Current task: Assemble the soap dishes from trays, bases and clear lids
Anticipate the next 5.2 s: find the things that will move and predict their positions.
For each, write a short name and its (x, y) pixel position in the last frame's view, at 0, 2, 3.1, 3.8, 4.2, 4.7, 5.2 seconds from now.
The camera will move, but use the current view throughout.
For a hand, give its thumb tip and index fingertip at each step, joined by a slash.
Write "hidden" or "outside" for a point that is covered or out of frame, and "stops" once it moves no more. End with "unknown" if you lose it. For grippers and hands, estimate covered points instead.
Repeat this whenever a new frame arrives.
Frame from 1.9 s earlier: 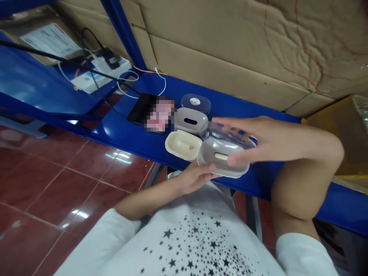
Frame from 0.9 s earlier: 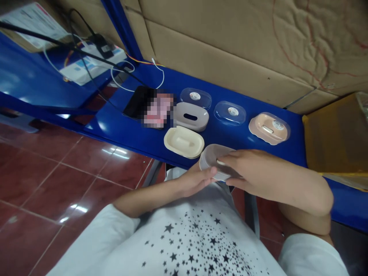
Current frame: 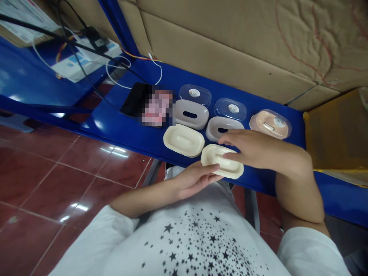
clear oval lid with sticker: (272, 123) (227, 160) (263, 117) stops
peach slotted soap tray: (270, 126) (228, 165) (220, 160) (234, 143) (264, 138) (261, 138) (261, 138)
cream soap dish base: (222, 161) (223, 153) stops
cream soap dish base: hidden hidden (220, 170) (220, 166) (223, 167) (221, 166) (265, 171)
left hand: (222, 166)/(224, 151) (228, 185)/(233, 169) (219, 180)/(225, 160) (220, 179)/(223, 157) (222, 177)/(223, 157) (225, 185)/(229, 162) (211, 171)/(217, 169)
right hand: (223, 152)/(218, 145) (215, 178)/(204, 147) (235, 158)/(228, 140) (249, 161)/(230, 150) (266, 150)/(260, 138) (221, 188)/(212, 171) (264, 183)/(258, 171)

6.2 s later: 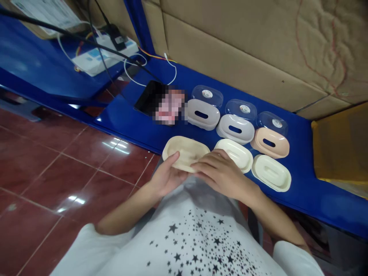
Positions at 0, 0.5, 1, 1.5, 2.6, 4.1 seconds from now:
clear oval lid with sticker: (208, 96) (208, 96) (208, 96) (202, 93) (189, 137) (190, 132)
grey slotted soap tray: (202, 114) (200, 112) (194, 137) (196, 140) (190, 141) (191, 137)
cream soap dish base: (186, 153) (189, 147) (191, 147) (194, 149) (189, 148) (191, 144)
left hand: (180, 151)/(193, 150) (182, 139)/(188, 136) (166, 126)/(194, 129) (174, 129)/(191, 130) (164, 130)/(192, 127) (170, 127)/(195, 128)
right hand: (198, 170)/(194, 166) (204, 125)/(201, 123) (203, 155)/(197, 150) (204, 113)/(198, 93) (190, 157)/(183, 125) (193, 148)/(186, 116)

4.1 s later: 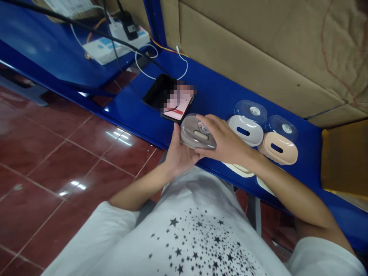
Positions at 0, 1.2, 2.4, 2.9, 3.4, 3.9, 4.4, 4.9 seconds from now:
clear oval lid with sticker: (198, 130) (220, 92) stops
clear oval lid with sticker: (251, 112) (251, 112) (249, 112) (235, 139) (223, 145) (245, 116) (250, 113) (250, 113)
grey slotted soap tray: (198, 135) (219, 97) stops
grey slotted soap tray: (244, 131) (244, 131) (222, 147) (221, 147) (221, 148) (244, 121) (248, 118) (248, 118)
cream soap dish base: (239, 169) (219, 153) (221, 156) (220, 156) (219, 156) hidden hidden hidden
cream soap dish base: (266, 185) (266, 185) (266, 185) (266, 185) (266, 185) (266, 185) (278, 181) (247, 164)
left hand: (178, 123)/(203, 126) (208, 143)/(219, 146) (204, 130)/(222, 135) (203, 129)/(224, 135) (203, 131)/(225, 136) (211, 139)/(221, 134) (216, 144)/(228, 144) (227, 145)/(243, 153)
right hand: (200, 146)/(196, 113) (221, 167)/(220, 160) (248, 124)/(251, 102) (233, 155)/(237, 126) (221, 164)/(223, 136) (242, 132)/(248, 108) (269, 189)/(269, 178) (251, 171)/(249, 155)

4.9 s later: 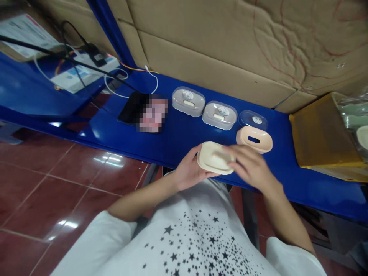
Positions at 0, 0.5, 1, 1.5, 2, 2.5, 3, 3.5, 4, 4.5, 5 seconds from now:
clear oval lid with sticker: (220, 113) (220, 113) (220, 113) (220, 113) (220, 113) (220, 113) (220, 113) (220, 113) (204, 136) (219, 112) (216, 108)
clear oval lid with sticker: (253, 120) (253, 120) (253, 120) (252, 121) (215, 156) (213, 155) (244, 142) (263, 124) stops
grey slotted soap tray: (219, 117) (219, 117) (219, 117) (219, 117) (219, 117) (219, 117) (219, 117) (219, 117) (205, 142) (203, 151) (201, 148)
peach slotted soap tray: (254, 140) (216, 151) (211, 153) (214, 155) (213, 157) (211, 156) (242, 145) (261, 127) stops
cream soap dish base: (217, 158) (203, 156) (198, 159) (206, 161) hidden hidden hidden hidden hidden hidden hidden
left hand: (203, 145)/(219, 150) (199, 143)/(217, 145) (197, 142)/(216, 145) (197, 142)/(211, 143) (200, 143)/(218, 145) (200, 143)/(217, 144) (205, 149)/(217, 144) (205, 156)/(214, 148) (183, 134)/(206, 137) (186, 136)/(206, 139) (185, 135)/(210, 141)
right hand: (227, 164)/(222, 150) (220, 167)/(215, 150) (221, 166)/(212, 152) (248, 131)/(252, 116) (217, 174)/(218, 146) (213, 173)/(217, 144) (239, 157)/(248, 132) (236, 135)/(244, 106) (212, 153)/(199, 123) (214, 125)/(219, 100) (203, 164)/(194, 155)

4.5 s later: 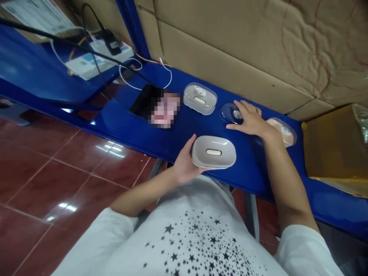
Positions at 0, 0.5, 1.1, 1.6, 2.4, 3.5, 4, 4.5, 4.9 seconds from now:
clear oval lid with sticker: (201, 95) (201, 95) (201, 95) (194, 95) (201, 99) (207, 100) stops
clear oval lid with sticker: (232, 114) (239, 111) stops
grey slotted soap tray: (200, 100) (200, 100) (200, 100) (196, 100) (188, 130) (187, 115) (195, 116) stops
grey slotted soap tray: (214, 152) (216, 149) (231, 131) (236, 132) stops
peach slotted soap tray: (281, 134) (281, 134) (281, 134) (281, 134) (281, 134) (281, 134) (281, 134) (281, 134) (273, 134)
cream soap dish base: (213, 160) (210, 161) (219, 155) stops
left hand: (197, 135)/(217, 140) (198, 134)/(221, 142) (213, 153)/(218, 134) (211, 151)/(215, 137) (168, 122)/(191, 120) (181, 138)/(181, 133) (180, 156)/(171, 138) (190, 158)/(192, 152) (203, 172)/(209, 169)
right hand: (225, 126)/(232, 102) (215, 165)/(206, 155) (226, 141)/(222, 135) (195, 114)/(195, 84) (198, 112)/(197, 93) (191, 120)/(191, 124) (195, 138)/(192, 128) (221, 173)/(208, 166) (267, 135)/(282, 116)

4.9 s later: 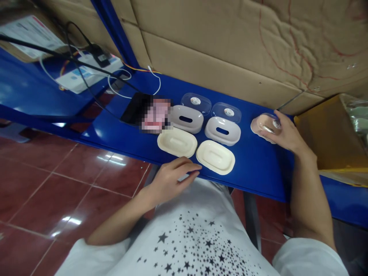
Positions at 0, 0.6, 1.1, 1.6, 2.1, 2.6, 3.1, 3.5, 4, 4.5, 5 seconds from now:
clear oval lid with sticker: (269, 125) (273, 118) (257, 116) stops
peach slotted soap tray: (265, 129) (252, 138) (269, 151) (272, 153) (268, 152) (261, 149) (259, 139) stops
cream soap dish base: (216, 157) (216, 157) (216, 157) (216, 157) (216, 157) (216, 157) (216, 157) (216, 157) (216, 157) (216, 161) (228, 159)
cream soap dish base: hidden hidden hidden hidden hidden (260, 185) (265, 197) (257, 181) (253, 176) (253, 170) (256, 173)
left hand: (195, 173)/(201, 170) (249, 168)/(252, 156) (261, 164)/(273, 156) (262, 157)/(262, 150) (268, 163)/(265, 150) (262, 171)/(287, 164) (263, 197)/(274, 199) (264, 174)/(264, 176) (236, 178)/(238, 177) (212, 175)/(221, 177) (201, 180)/(213, 169)
right hand: (260, 131)/(273, 110) (263, 124)/(277, 110) (250, 125)/(256, 108) (281, 168)/(264, 144) (272, 162)/(262, 152) (273, 159)/(262, 153) (253, 151)/(248, 139) (264, 145)/(258, 137) (251, 149)/(248, 149) (244, 178)/(237, 165) (239, 176)/(225, 166)

